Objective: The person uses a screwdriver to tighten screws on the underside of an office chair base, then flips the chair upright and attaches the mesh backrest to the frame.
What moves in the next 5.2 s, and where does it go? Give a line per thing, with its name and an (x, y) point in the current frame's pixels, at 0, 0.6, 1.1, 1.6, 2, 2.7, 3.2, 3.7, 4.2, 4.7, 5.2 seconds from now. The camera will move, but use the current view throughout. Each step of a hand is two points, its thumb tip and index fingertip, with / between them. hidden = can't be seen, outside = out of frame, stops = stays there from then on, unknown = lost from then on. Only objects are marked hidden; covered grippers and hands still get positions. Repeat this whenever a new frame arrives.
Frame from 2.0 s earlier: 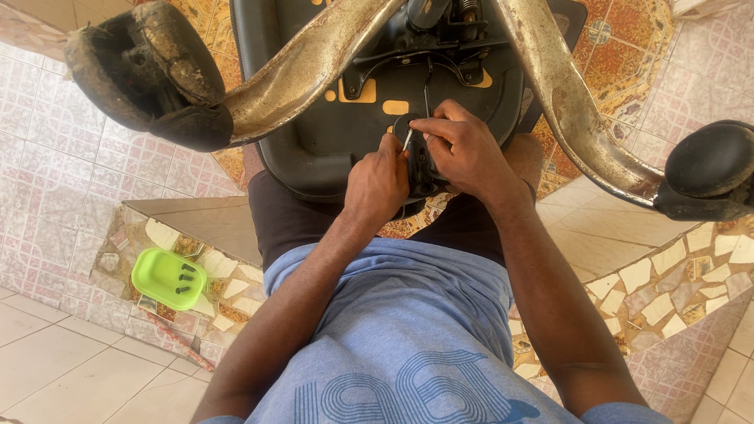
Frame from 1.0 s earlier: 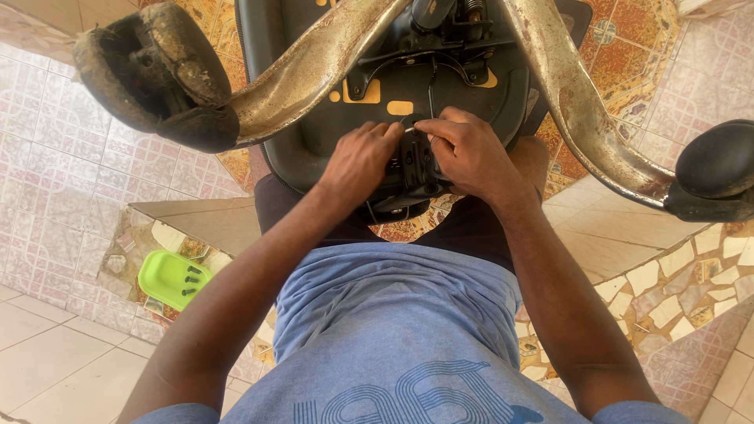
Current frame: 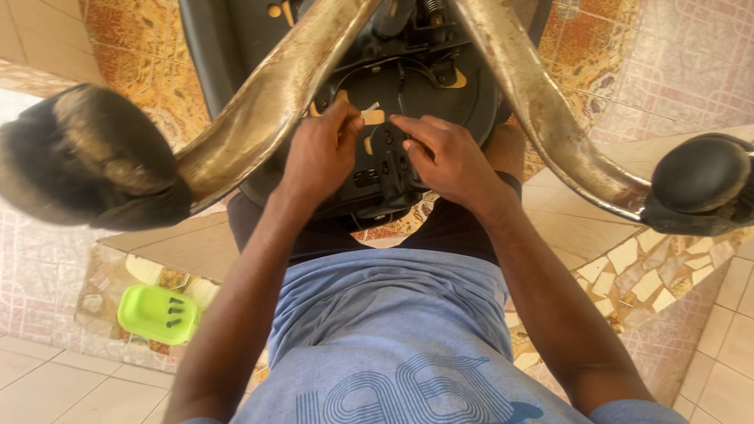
silver hex key: (370, 108) (383, 151) (386, 151) (381, 142) (382, 133) (378, 136) (390, 152) (383, 149) (390, 154) (390, 152) (383, 148)
left hand: (357, 120)/(353, 120) (378, 158)/(374, 159) (386, 167)/(379, 179) (352, 148)/(373, 135) (368, 128)/(378, 127) (369, 138)/(367, 135) (387, 164)/(380, 170) (383, 162)/(378, 173) (390, 167)/(386, 181) (388, 169)/(383, 180) (375, 160)/(373, 166)
right hand: (405, 145)/(393, 114) (405, 150)/(390, 137) stops

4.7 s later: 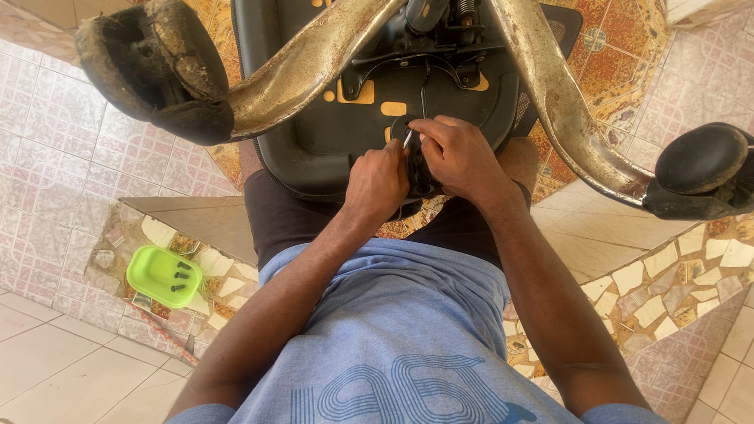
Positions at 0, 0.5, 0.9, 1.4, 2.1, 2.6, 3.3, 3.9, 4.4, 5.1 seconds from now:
silver hex key: (408, 139) (402, 135) (402, 135) (403, 128) (404, 120) (396, 123) (407, 140) stops
left hand: (404, 154)/(397, 166) (393, 145)/(390, 151) (391, 147)/(391, 149) (380, 133)/(391, 125) (396, 112)/(402, 109) (388, 131)/(384, 133) (408, 151)/(402, 156) (412, 147)/(407, 165) stops

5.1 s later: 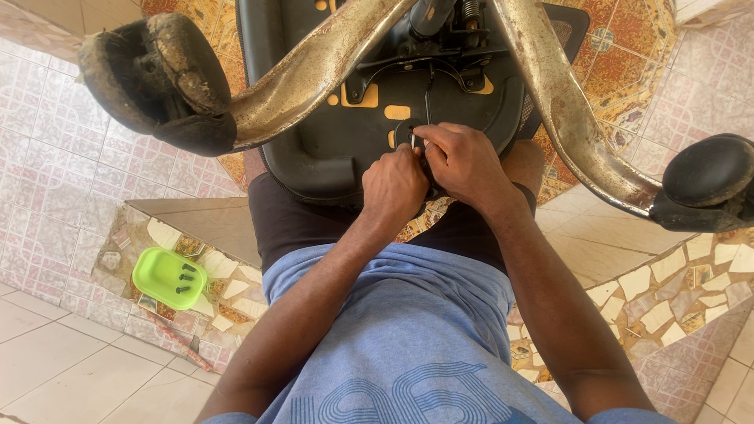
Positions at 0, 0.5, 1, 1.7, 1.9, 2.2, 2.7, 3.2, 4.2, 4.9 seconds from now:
silver hex key: (413, 141) (414, 140) (409, 133) (418, 141) (396, 140) (399, 161) (400, 163) (406, 167) (411, 148) (403, 164)
left hand: (419, 150)/(412, 170) (411, 163)/(405, 163) (402, 148)/(392, 149) (418, 149)/(403, 156) (396, 150)/(389, 164) (394, 170)/(390, 183) (397, 175)/(388, 183) (393, 181)/(392, 177) (404, 143)/(413, 138) (399, 174)/(392, 186)

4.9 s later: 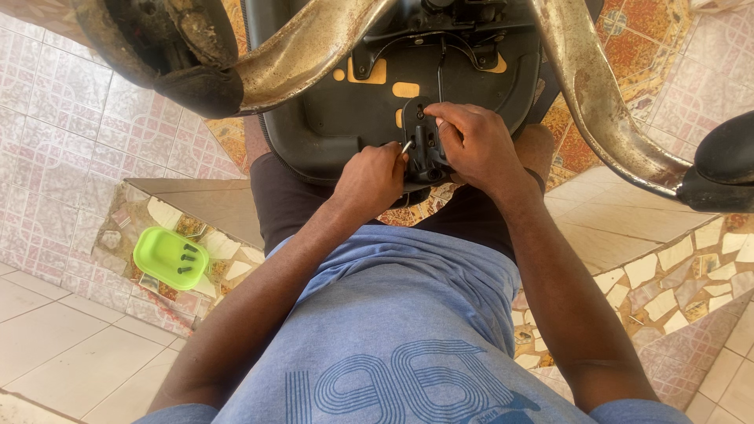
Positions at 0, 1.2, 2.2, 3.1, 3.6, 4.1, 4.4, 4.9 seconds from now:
left hand: (402, 158)/(395, 171) (399, 162)/(393, 168) (394, 151)/(391, 146) (406, 150)/(397, 162) (413, 158)/(404, 170) (422, 161)/(412, 176) (414, 162)/(407, 170) (400, 147)/(397, 143)

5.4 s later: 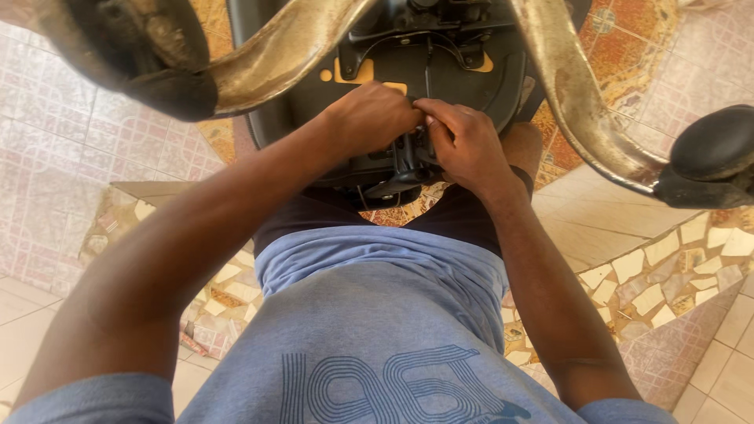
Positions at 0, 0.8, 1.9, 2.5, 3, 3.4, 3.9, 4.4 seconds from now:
silver hex key: hidden (397, 148) (400, 142) (399, 141) (399, 140) (379, 129) (386, 118) (410, 141)
left hand: (407, 124)/(401, 126) (399, 156)/(389, 171) (384, 152)/(382, 156) (390, 139)/(394, 136) (388, 143)/(368, 126) (363, 125)/(354, 120) (379, 111)/(363, 113) (408, 112)/(406, 107)
right hand: (430, 118)/(420, 101) (431, 120)/(420, 106) (430, 120)/(420, 104) (432, 118)/(420, 103) (427, 125)/(432, 87) (385, 147)/(449, 74) (389, 129)/(441, 72) (423, 110)/(432, 88)

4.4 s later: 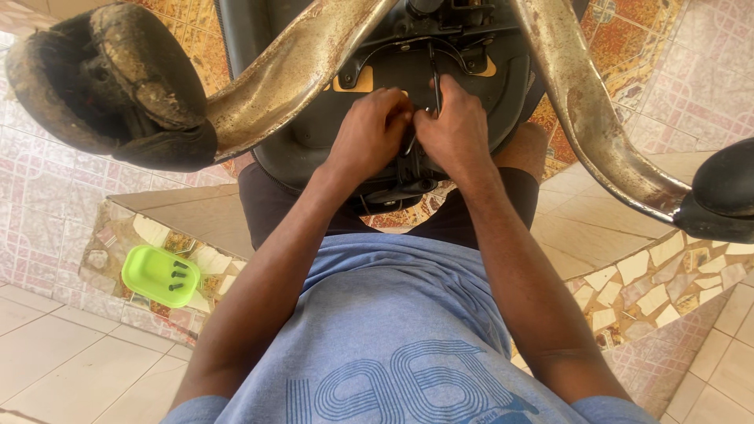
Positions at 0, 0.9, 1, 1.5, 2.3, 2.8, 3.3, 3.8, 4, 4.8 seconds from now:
silver hex key: (411, 144) (411, 147) (413, 143) (393, 134) (419, 131) (428, 139) (425, 145) hidden hidden hidden
left hand: (409, 114)/(406, 109) (405, 159)/(405, 145) (405, 156)/(401, 148) (386, 144)/(377, 143) (420, 164)/(425, 147) (421, 157)/(386, 104) (419, 155)/(389, 105) (414, 153)/(385, 104) stops
right hand: (423, 111)/(432, 87) (428, 118)/(445, 89) (424, 119)/(440, 97) (460, 110)/(461, 88) (446, 131)/(437, 139) (434, 143)/(442, 135) (431, 149)/(436, 143) (431, 153)/(434, 146) (429, 153)/(432, 144) (440, 157)/(438, 143)

